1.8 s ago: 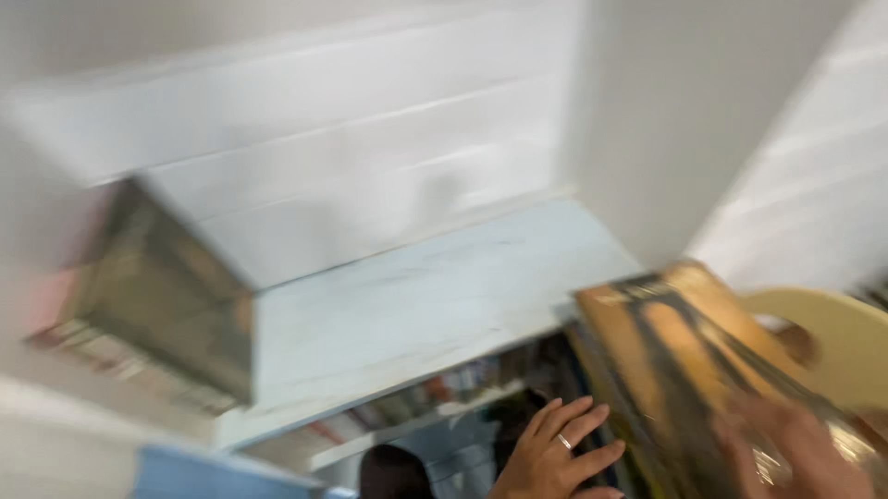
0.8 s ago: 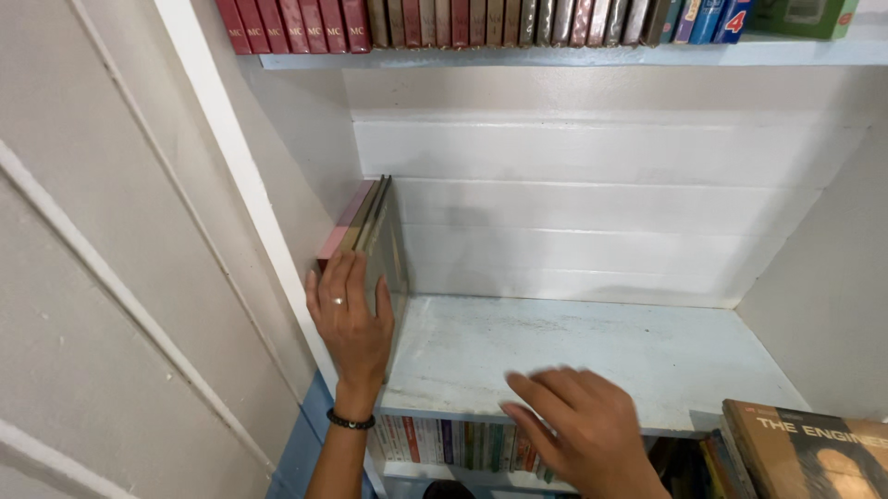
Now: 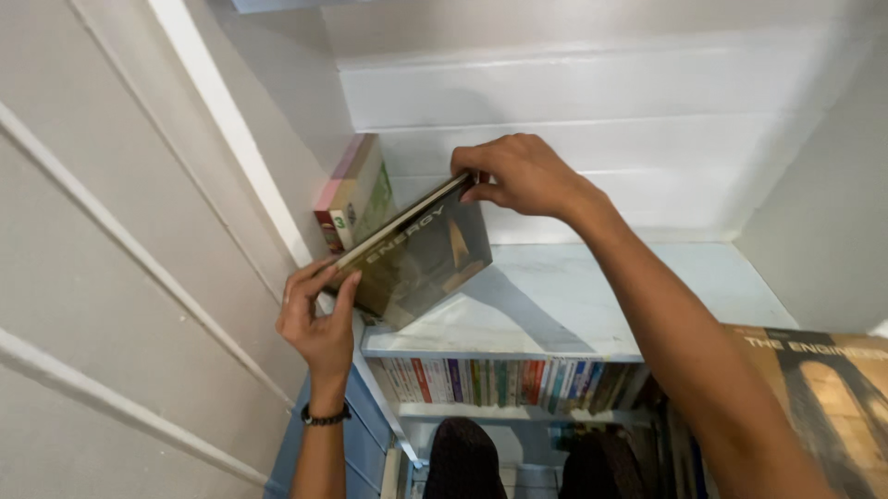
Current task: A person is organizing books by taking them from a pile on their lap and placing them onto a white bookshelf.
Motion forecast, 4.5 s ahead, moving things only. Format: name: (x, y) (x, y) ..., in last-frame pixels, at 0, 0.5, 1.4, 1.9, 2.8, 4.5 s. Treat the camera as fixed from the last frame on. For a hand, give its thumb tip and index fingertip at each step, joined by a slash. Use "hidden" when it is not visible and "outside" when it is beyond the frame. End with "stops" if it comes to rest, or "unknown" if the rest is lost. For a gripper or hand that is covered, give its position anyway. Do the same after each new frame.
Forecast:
dark "Energy" book with candle cover: (416, 252) (527, 262) (522, 263) (521, 257) (869, 423) (814, 396)
left hand: (354, 273)/(332, 267) (472, 229)/(445, 190) (444, 298)/(453, 325) (450, 299)/(462, 319) (732, 458)/(741, 459) (513, 337)/(502, 302)
right hand: (467, 198)/(441, 164) (603, 224)/(603, 200) (600, 289)/(581, 280) (598, 287)/(581, 278) outside (645, 472)/(632, 424)

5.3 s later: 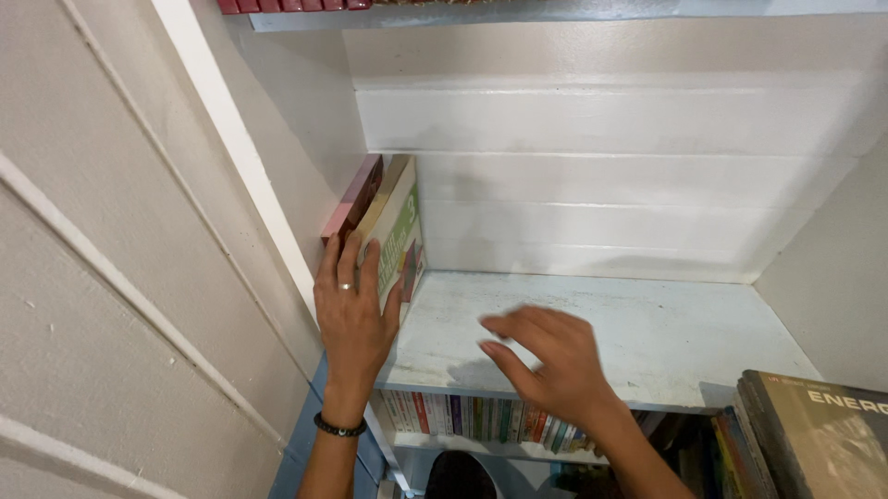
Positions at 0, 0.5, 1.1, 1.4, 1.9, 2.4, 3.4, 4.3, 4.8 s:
white and green "Real-Life Mathematics 3" book: (395, 236) (446, 306) (548, 300) (548, 302) (548, 302) (489, 277) (373, 212) (375, 205) (381, 238)
left hand: (395, 276)/(375, 244) (381, 300)/(370, 284) (491, 261)/(466, 208) (485, 290)/(468, 255) (479, 337)/(474, 316) (453, 267)/(434, 269) (355, 236)/(361, 217) (353, 235)/(356, 216) (377, 243)/(334, 233)
right hand: (481, 346)/(479, 326) (478, 272)/(484, 256) (604, 278)/(605, 258) (619, 295)/(624, 268) (597, 351)/(595, 329) (528, 310)/(525, 294) (367, 346)/(385, 275) (402, 272)/(405, 246) (646, 284)/(634, 254)

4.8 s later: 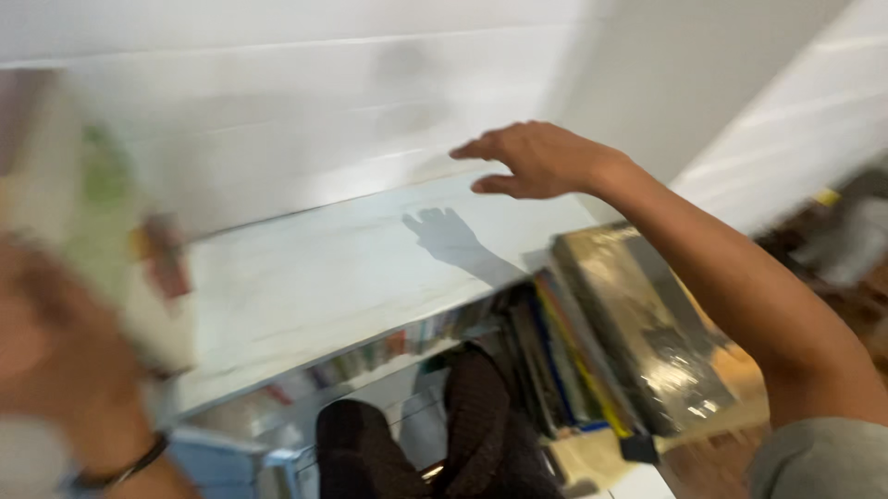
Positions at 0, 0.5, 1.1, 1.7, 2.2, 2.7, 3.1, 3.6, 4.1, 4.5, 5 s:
dark "Energy" book with candle cover: (659, 326) (659, 326) (648, 330) (640, 341) (534, 315) (308, 329) (188, 304) (139, 262) (125, 217) (110, 209) (134, 231)
right hand: (478, 189)/(457, 158) (699, 302)/(701, 276) (696, 316)/(704, 292) (707, 337)/(718, 318) (649, 330)/(642, 305) (402, 305)/(401, 252) (280, 468)/(258, 358) (233, 414)/(216, 318) (206, 378)/(191, 276) (159, 348)/(155, 259) (368, 443)/(348, 400)

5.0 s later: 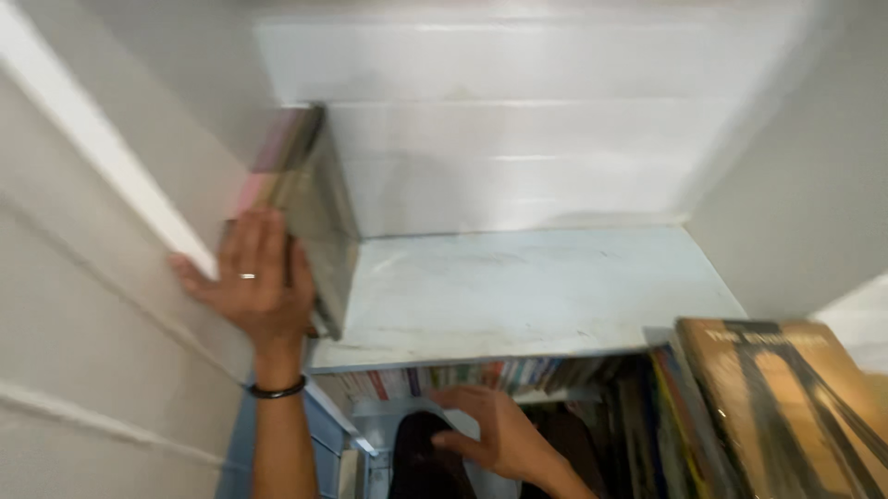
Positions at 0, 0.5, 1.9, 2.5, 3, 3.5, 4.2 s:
dark "Energy" book with candle cover: (319, 215) (325, 180) stops
orange-brown "The Engineer" book: (784, 409) (784, 409) (807, 455) (601, 379) (438, 352) (355, 275) (334, 217)
left hand: (292, 235)/(279, 218) (416, 358)/(395, 337) outside/(723, 451) (515, 419)/(520, 392) (355, 341)/(356, 333) (324, 324)/(315, 342) (316, 218)/(295, 202)
right hand: (434, 434)/(427, 392) (822, 498)/(853, 449) outside (706, 412)/(692, 416) (531, 334)/(523, 329) (356, 428)/(370, 328) (334, 345)/(349, 272)

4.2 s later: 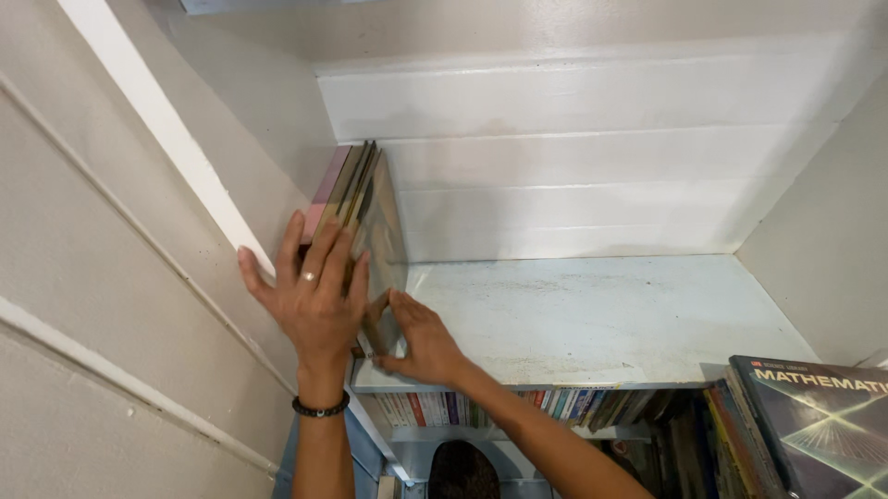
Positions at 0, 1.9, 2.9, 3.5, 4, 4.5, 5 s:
dark "Mathematics" book with line patterns: (821, 430) (821, 430) outside (735, 458) (577, 421) (528, 390) (399, 271)
left hand: (364, 243)/(347, 229) (474, 363)/(461, 366) outside (641, 498)/(642, 454) (492, 438)/(486, 410) (456, 366)/(459, 367) (394, 339)/(374, 341)
right hand: (375, 363)/(390, 294) outside outside outside/(865, 482) (686, 433)/(674, 416) (625, 387)/(610, 371) (400, 437)/(420, 332)

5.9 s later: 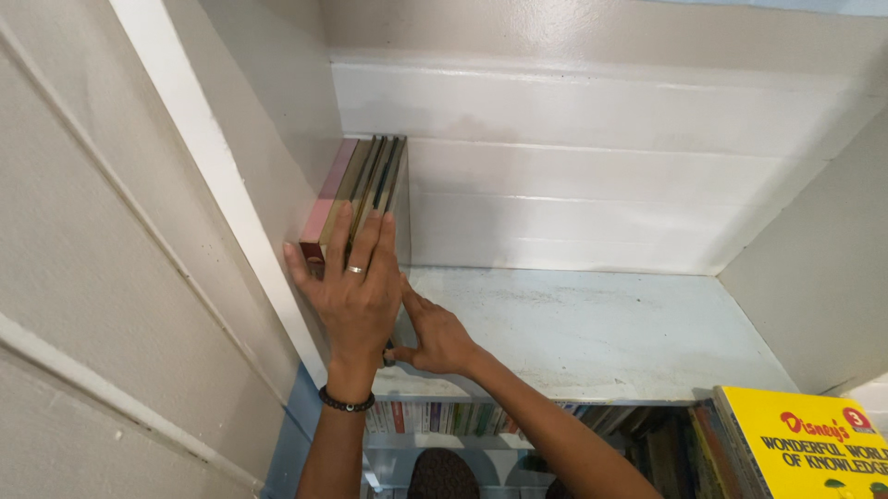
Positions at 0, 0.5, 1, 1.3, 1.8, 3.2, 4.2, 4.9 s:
dark "Mathematics" book with line patterns: (398, 229) (400, 239) (394, 257) stops
yellow Disney's Wonderful World of Knowledge book: (808, 446) (808, 446) (808, 446) (808, 446) outside (664, 432) (400, 299) (407, 234)
left hand: (384, 236)/(392, 216) (393, 249)/(395, 221) (591, 404)/(593, 376) outside/(691, 498) outside (567, 416)/(576, 423) (403, 375)/(386, 355) (401, 242)/(391, 221)
right hand: (381, 358)/(398, 275) (422, 421)/(412, 366) outside outside/(849, 487) outside (712, 436)/(693, 413) (398, 435)/(414, 343) (395, 362)/(407, 277)

